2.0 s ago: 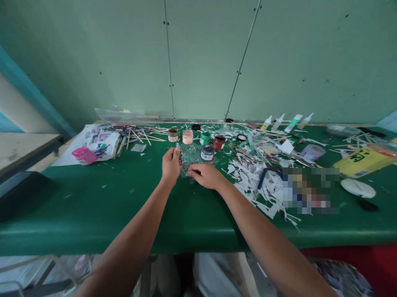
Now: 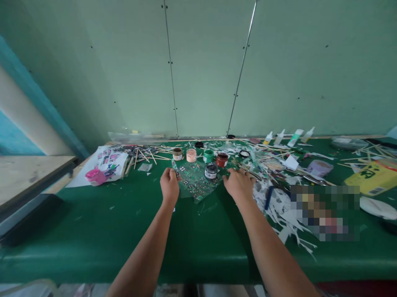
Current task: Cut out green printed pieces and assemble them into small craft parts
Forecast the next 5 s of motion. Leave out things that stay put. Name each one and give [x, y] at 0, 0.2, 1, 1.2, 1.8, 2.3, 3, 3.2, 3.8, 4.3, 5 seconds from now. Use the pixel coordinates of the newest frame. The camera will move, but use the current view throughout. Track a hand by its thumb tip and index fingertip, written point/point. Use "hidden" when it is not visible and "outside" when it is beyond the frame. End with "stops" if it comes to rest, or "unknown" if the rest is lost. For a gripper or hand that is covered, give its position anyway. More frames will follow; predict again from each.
large clear sheet with green printed pieces: [197, 181] [197, 181] [193, 176] [199, 174] [201, 173] [196, 177] [175, 155] [164, 155] [156, 152] [181, 156] [199, 164]
black paint jar with white label: [211, 172] [211, 172] [211, 172] [211, 172] [211, 172] [211, 172] [229, 161] [210, 165] [188, 169] hidden hidden
small green printed cutout: [175, 167] [171, 166] [166, 168] [171, 169] [185, 180] [183, 180] [180, 181] [180, 181] hidden hidden hidden
left hand: [173, 169]/[175, 176] [168, 170]/[172, 176] [163, 169]/[167, 174] [169, 172]/[170, 179] [183, 182]/[185, 181] [176, 165]/[184, 168] [174, 169]/[163, 157] [163, 167]/[151, 158] [159, 167]/[152, 159] [173, 167]/[174, 160] [179, 166]/[180, 163]
right hand: [224, 176]/[223, 174] [202, 194]/[197, 181] [207, 174]/[207, 174] [213, 170]/[214, 171] [214, 169]/[213, 167] [213, 169]/[211, 170] [220, 162]/[234, 152] [203, 169]/[212, 153] [191, 170]/[194, 155] [186, 180]/[179, 171] [214, 163]/[206, 161]

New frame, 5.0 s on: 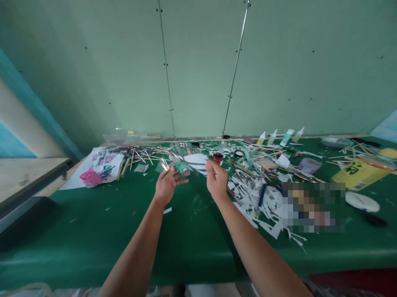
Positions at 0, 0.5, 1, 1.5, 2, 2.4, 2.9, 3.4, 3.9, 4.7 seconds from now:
large clear sheet with green printed pieces: [194, 163] [215, 156] [237, 158] [219, 158] [216, 158] [241, 189] hidden hidden hidden [198, 228]
small clear sheet with sparse green scraps: [178, 167] [177, 162] [159, 166] [152, 176] stops
red craft knife: [231, 195] [231, 195] [231, 195] [231, 195] [231, 195] [231, 195] [231, 195] [231, 195] [225, 190] [221, 187]
small white paper strip: [167, 210] [167, 210] [167, 210] [167, 210] [167, 210] [167, 210] [186, 203] hidden hidden hidden
left hand: [176, 166]/[176, 163] [172, 166]/[172, 159] [158, 170]/[140, 162] [156, 174]/[138, 161] [172, 180]/[172, 177] [169, 181]/[174, 176] [220, 214]/[208, 195] [276, 251]/[277, 242] [176, 207]/[182, 204] [175, 209]/[176, 201]
right hand: [209, 163]/[202, 160] [237, 155]/[227, 159] [258, 157]/[250, 161] [234, 156]/[230, 154] [232, 157]/[226, 155] [267, 204]/[259, 197] unknown

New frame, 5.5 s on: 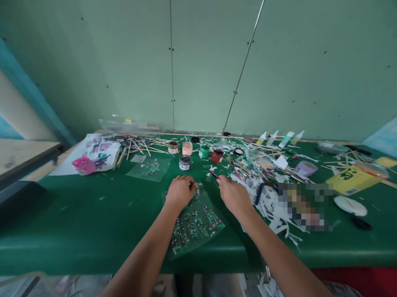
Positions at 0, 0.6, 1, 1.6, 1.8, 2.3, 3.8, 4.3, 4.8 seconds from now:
large clear sheet with green printed pieces: [194, 220] [194, 220] [194, 220] [194, 220] [194, 220] [194, 220] [196, 214] [204, 211] [200, 216]
red craft knife: [215, 176] [201, 186] [202, 188] [204, 190] [206, 192] [208, 195] [217, 190] [211, 179] [207, 188]
left hand: [193, 183]/[194, 184] [193, 183]/[195, 185] [194, 183]/[195, 185] [194, 182]/[196, 184] [193, 182]/[195, 184] [194, 180]/[195, 183] [179, 178]/[186, 169] [197, 186]/[198, 178] [195, 187]/[197, 185]
right hand: [219, 182]/[218, 182] [212, 196]/[204, 184] [213, 197]/[205, 186] [213, 198]/[208, 189] [213, 199]/[208, 193] [212, 202]/[209, 195] [214, 191]/[218, 200] [212, 181]/[211, 182] [211, 193]/[206, 185]

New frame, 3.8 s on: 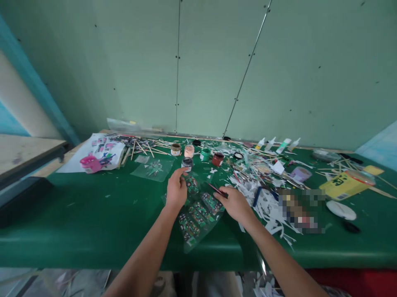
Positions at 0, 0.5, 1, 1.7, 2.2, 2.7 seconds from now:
large clear sheet with green printed pieces: [197, 213] [205, 211] [201, 215] stops
red craft knife: [218, 191] [212, 181] [207, 190] [207, 194] [208, 195] [210, 197]
left hand: [181, 178]/[189, 170] [198, 187]/[200, 180] [196, 188]/[198, 187] [197, 189]/[200, 190] stops
right hand: [214, 193]/[218, 201] [213, 183]/[211, 184] [212, 194]/[207, 186] [211, 199]/[205, 191] stops

